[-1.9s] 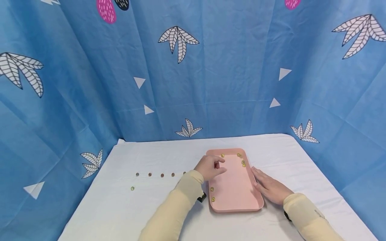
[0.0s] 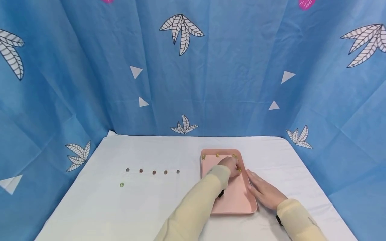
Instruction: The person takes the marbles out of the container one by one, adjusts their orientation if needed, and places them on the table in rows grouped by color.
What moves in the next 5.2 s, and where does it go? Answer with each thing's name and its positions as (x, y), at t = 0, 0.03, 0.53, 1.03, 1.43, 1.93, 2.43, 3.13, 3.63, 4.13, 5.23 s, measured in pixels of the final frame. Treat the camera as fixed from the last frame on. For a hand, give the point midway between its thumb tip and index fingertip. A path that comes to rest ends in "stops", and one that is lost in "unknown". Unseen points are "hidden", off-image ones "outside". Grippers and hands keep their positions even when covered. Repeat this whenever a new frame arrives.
yellow-green glass marble: (239, 170) (239, 169) (239, 170) (226, 163) (196, 160) (160, 164) (140, 172) (131, 184) stops
left hand: (239, 173) (238, 173) (238, 174) (224, 165) (194, 161) (158, 165) (136, 173) (127, 185) (127, 187) (127, 187) (129, 178)

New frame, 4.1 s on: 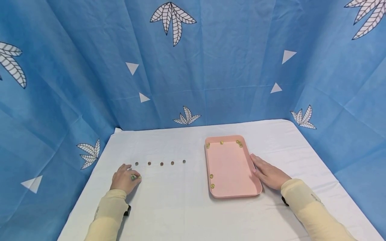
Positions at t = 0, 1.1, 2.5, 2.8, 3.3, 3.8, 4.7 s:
left hand: (137, 179) (137, 171) (203, 171) (210, 174) (216, 179) (215, 184) (213, 185)

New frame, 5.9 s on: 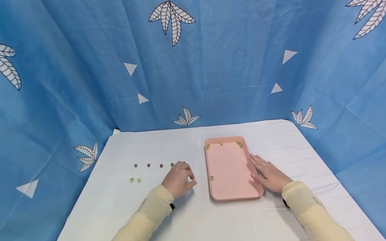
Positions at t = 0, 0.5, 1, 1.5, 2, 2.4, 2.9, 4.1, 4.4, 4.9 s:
yellow-green glass marble: (195, 181) (182, 182) (159, 180) (148, 178) (147, 179) stops
left hand: (192, 183) (180, 184) (155, 182) (146, 179) (144, 181) (142, 182) (141, 182) (147, 169) (161, 166) (188, 167)

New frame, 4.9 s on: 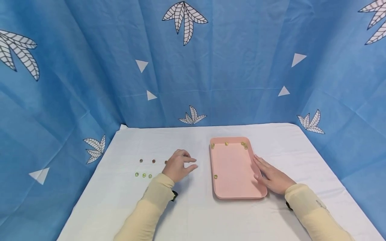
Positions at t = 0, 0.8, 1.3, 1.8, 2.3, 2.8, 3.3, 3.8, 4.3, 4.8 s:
yellow-green glass marble: (215, 177) (215, 177) hidden hidden hidden hidden hidden (221, 174) (215, 169) (203, 166)
left hand: (194, 164) (216, 171) (216, 173) (213, 176) (213, 175) (214, 178) (217, 178) (219, 174) (214, 170) (201, 168)

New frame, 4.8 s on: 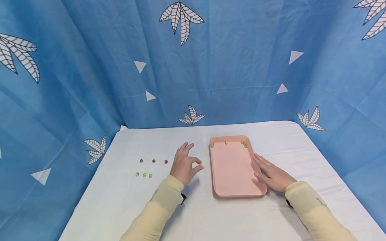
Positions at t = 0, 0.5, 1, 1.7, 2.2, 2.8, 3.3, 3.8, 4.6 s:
yellow-green glass marble: (202, 165) (185, 163) (167, 165) (157, 169) (157, 172) (157, 174) stops
left hand: (199, 166) (182, 164) (164, 167) (154, 171) (153, 174) (154, 175) (155, 176) (156, 175) (175, 165)

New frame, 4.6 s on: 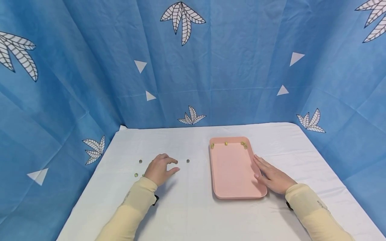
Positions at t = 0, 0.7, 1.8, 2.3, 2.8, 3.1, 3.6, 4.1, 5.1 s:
left hand: (175, 166) (203, 157) (240, 148) (245, 146) (245, 147) (245, 148) (245, 149) (247, 151) (248, 151)

